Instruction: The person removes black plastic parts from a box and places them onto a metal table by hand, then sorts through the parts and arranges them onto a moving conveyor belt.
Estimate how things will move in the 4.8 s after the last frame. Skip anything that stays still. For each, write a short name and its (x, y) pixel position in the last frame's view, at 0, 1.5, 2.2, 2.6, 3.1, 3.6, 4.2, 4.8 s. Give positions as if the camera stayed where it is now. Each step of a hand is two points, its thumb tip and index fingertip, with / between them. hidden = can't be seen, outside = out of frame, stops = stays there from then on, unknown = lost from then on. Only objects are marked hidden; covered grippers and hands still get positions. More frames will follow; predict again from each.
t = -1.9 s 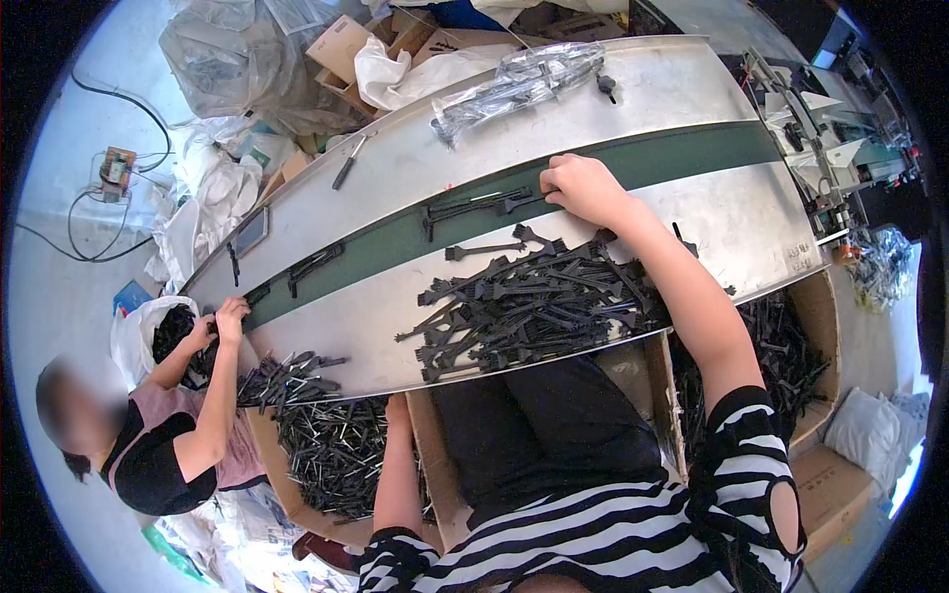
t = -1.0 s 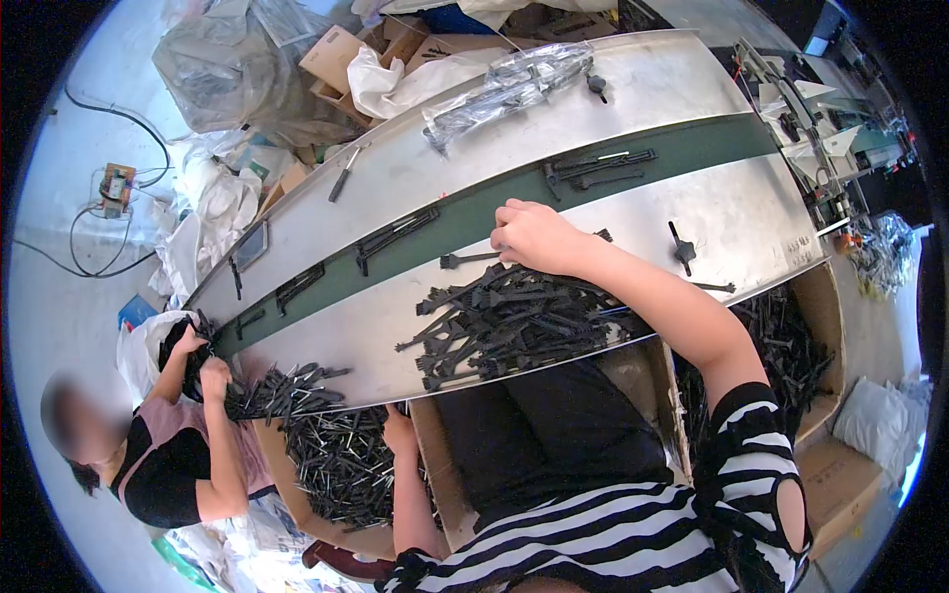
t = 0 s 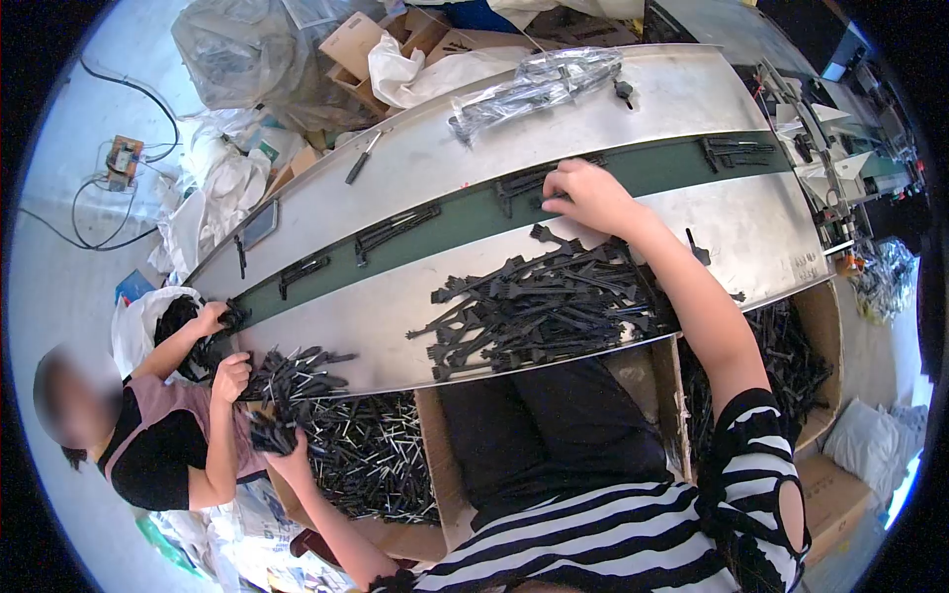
black plastic brush: (546, 199) (744, 156) hidden hidden hidden hidden hidden hidden
black plastic brush: (553, 240) (566, 184) (682, 167) (682, 167) hidden hidden hidden hidden
black plastic brush: hidden (552, 254) (575, 205) (614, 182) (614, 182) (614, 182) hidden hidden
black plastic brush: hidden hidden hidden (495, 271) (487, 268) (508, 245) (589, 199) (661, 182)
handful of black screwdrivers: (274, 434) (313, 360) (305, 351) (309, 353) (315, 354) (316, 355) (329, 356) (329, 356)
left hand: (297, 428)/(268, 424) (347, 400)/(345, 352) (317, 352)/(310, 346) (320, 356)/(316, 344) (332, 357)/(329, 339) (329, 353)/(335, 345) (336, 371)/(334, 357) (345, 385)/(331, 368)
right hand: (549, 206)/(557, 197) (565, 191)/(561, 177) (578, 207)/(576, 202) (543, 221)/(535, 206) (518, 265)/(521, 256) (540, 230)/(539, 223) (606, 199)/(600, 185) (691, 182)/(677, 164)

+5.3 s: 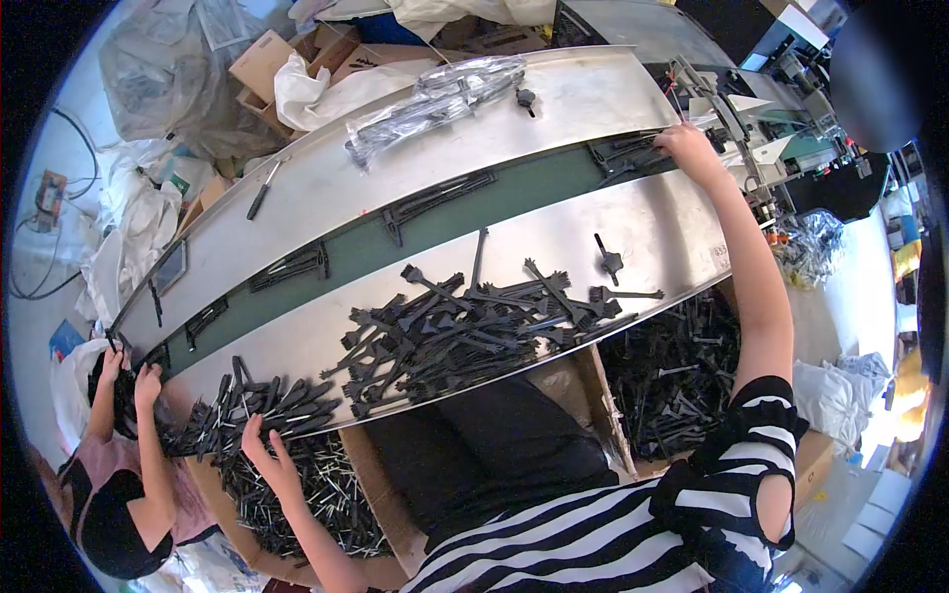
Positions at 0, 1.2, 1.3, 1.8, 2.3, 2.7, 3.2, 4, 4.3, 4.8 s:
black plastic brush: (635, 168) (586, 169) (588, 166) (655, 154) hidden hidden hidden hidden hidden hidden
black plastic brush: hidden hidden hidden (534, 189) (658, 149) (658, 149) (658, 149) hidden hidden hidden
black plastic brush: (479, 259) (479, 259) (479, 259) (479, 259) (478, 266) (496, 204) (559, 180) (559, 180) hidden hidden
black plastic brush: hidden hidden hidden hidden hidden hidden (404, 275) (479, 196) (526, 186) (526, 186)
right hand: (662, 149)/(660, 148) (595, 168)/(598, 151) (592, 175)/(599, 154) (543, 188)/(551, 163) (496, 260)/(478, 253) (520, 202)/(517, 193) (435, 275)/(414, 281) (498, 206)/(495, 191) (452, 292)/(448, 280) (454, 290)/(457, 277)

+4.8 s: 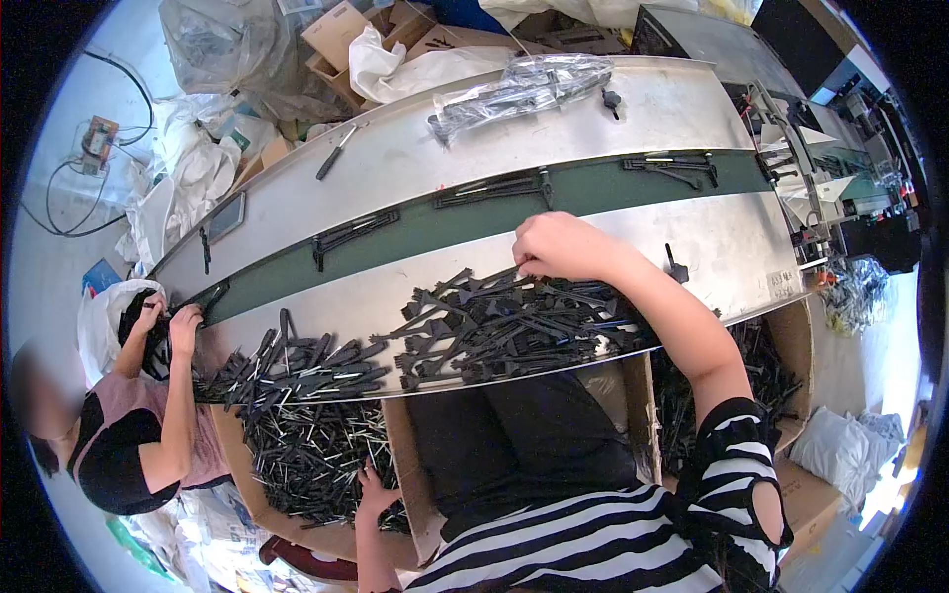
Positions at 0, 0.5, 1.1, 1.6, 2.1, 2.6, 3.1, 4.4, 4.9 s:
black plastic brush: (497, 276) (557, 191) (657, 180) (657, 180) hidden hidden hidden hidden hidden
black plastic brush: hidden (449, 283) (458, 280) (594, 181) (654, 181) (654, 181) hidden hidden hidden
black plastic brush: hidden hidden hidden hidden (496, 277) (500, 273) (537, 207) (692, 183) (692, 183)
black plastic brush: hidden hidden hidden hidden hidden hidden hidden (572, 188) (537, 201)
left hand: (411, 490)/(363, 457) (410, 490)/(361, 454) (406, 489)/(367, 456) (404, 479)/(365, 454) (402, 478)/(366, 450) (402, 473)/(361, 455) stops
right hand: (526, 277)/(530, 265) (566, 198)/(564, 182) (491, 276)/(491, 271) (614, 188)/(613, 183) (520, 275)/(503, 264) (520, 265)/(517, 260) (546, 207)/(541, 199) (583, 189)/(580, 182) (542, 206)/(530, 193)

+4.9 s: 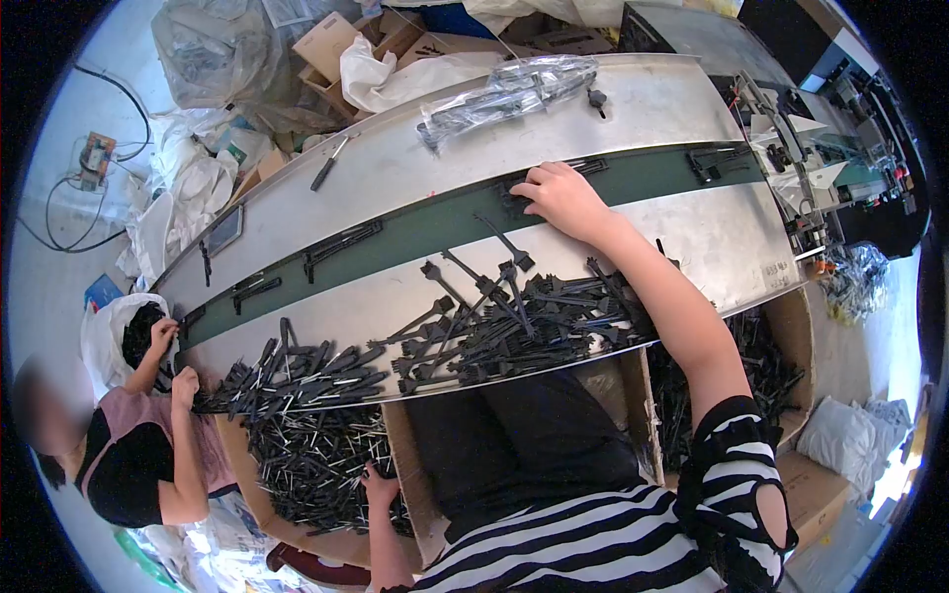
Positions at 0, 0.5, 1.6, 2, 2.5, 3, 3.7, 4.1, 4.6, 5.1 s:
black plastic brush: (525, 203) (615, 181) (615, 181) hidden hidden hidden hidden hidden hidden hidden
black plastic brush: (506, 243) (517, 249) (572, 194) (572, 194) (572, 194) (572, 194) hidden hidden hidden hidden
black plastic brush: (515, 292) (515, 292) (515, 292) (510, 292) (512, 287) (606, 182) (693, 176) (693, 176) hidden hidden
black plastic brush: hidden hidden hidden hidden hidden (515, 283) (522, 278) (536, 202) (608, 187) (608, 187)
black plastic brush: hidden hidden hidden hidden hidden hidden hidden (488, 270) (490, 277) (515, 250)
handful of black screwdrivers: hidden hidden hidden hidden hidden hidden (371, 470) (368, 476) (328, 486) (235, 393)
left hand: (405, 474)/(363, 461) (396, 487)/(352, 465) (398, 481)/(359, 465) (399, 480)/(360, 464) (398, 479)/(360, 464) (398, 480)/(358, 464) (395, 481)/(359, 466) (390, 483)/(352, 475) (343, 493)/(311, 487) (242, 404)/(223, 381)
right hand: (531, 208)/(519, 195) (523, 242)/(510, 245) (520, 236)/(498, 227) (514, 272)/(489, 275) (509, 284)/(507, 273) (624, 189)/(622, 178) (537, 271)/(527, 263) (560, 199)/(557, 190) (497, 254)/(483, 262) (529, 231)/(528, 227)

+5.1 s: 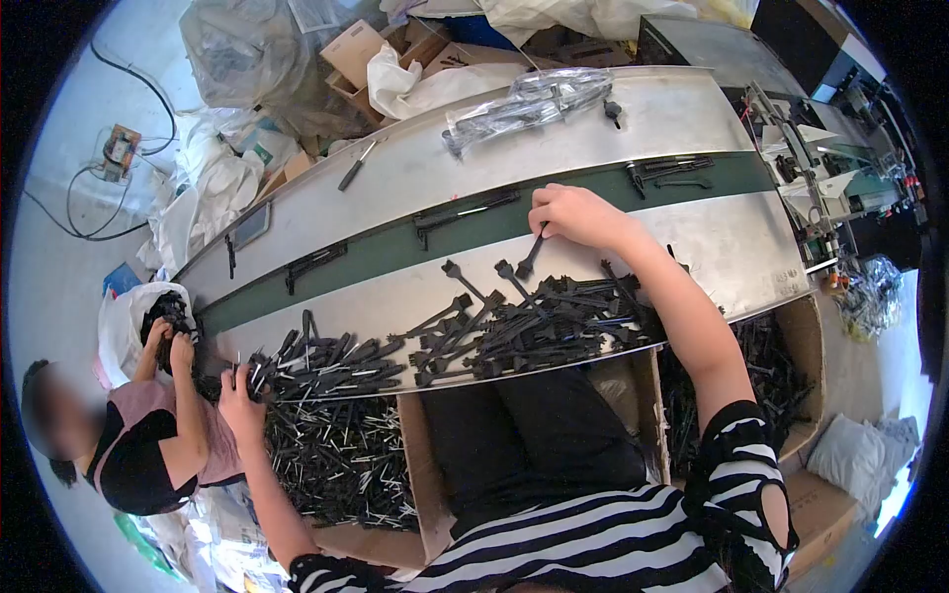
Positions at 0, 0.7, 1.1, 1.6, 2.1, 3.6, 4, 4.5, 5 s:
black plastic brush: (532, 252) (543, 205) (619, 192) (619, 192) (619, 192) hidden hidden hidden hidden
black plastic brush: (516, 282) (516, 282) (521, 271) (531, 213) (547, 205) hidden hidden hidden hidden
handful of black screwdrivers: (254, 378) (261, 350) (264, 357) (265, 350) (263, 347) hidden hidden hidden hidden
left hand: (260, 390)/(243, 366) (257, 372)/(259, 349) (269, 378)/(266, 347) (274, 374)/(261, 339) (266, 357)/(260, 345) (399, 500)/(364, 514) (381, 496)/(392, 496) (389, 488)/(399, 506) (389, 481)/(403, 487)
right hand: (546, 234)/(545, 230) (555, 208)/(549, 199) (530, 269)/(517, 271) (554, 213)/(553, 204) (548, 208)/(546, 192) (517, 257)/(511, 246) (516, 255)/(512, 245) (517, 259)/(511, 249) (527, 256)/(526, 247)

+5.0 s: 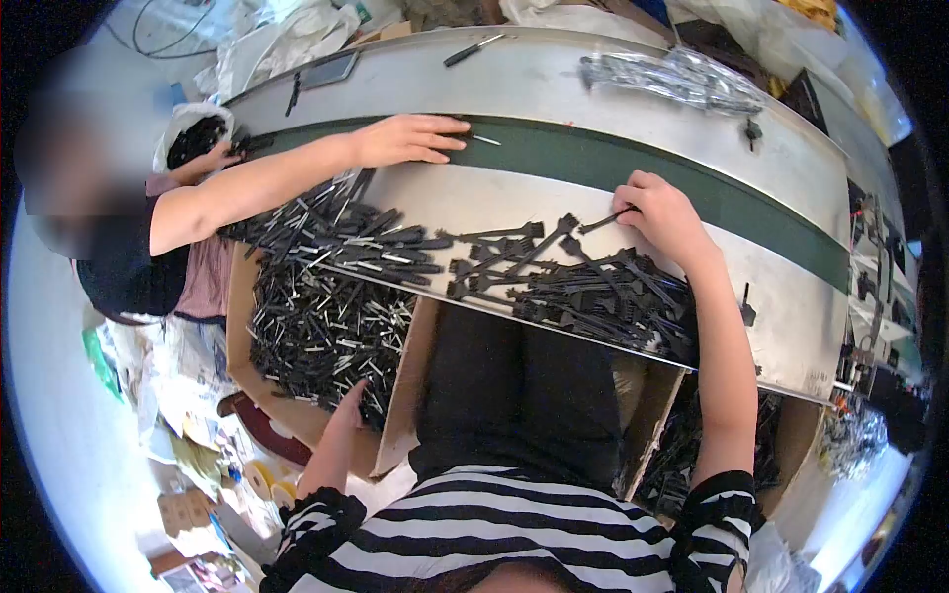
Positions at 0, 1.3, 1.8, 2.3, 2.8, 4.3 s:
handful of black screwdrivers: hidden hidden hidden (359, 391) (353, 383) (320, 342)
left hand: (366, 376)/(376, 386) (365, 378)/(370, 385) (362, 379)/(365, 385) (360, 384)/(347, 397) (358, 381)/(339, 379) (337, 347)/(302, 343)

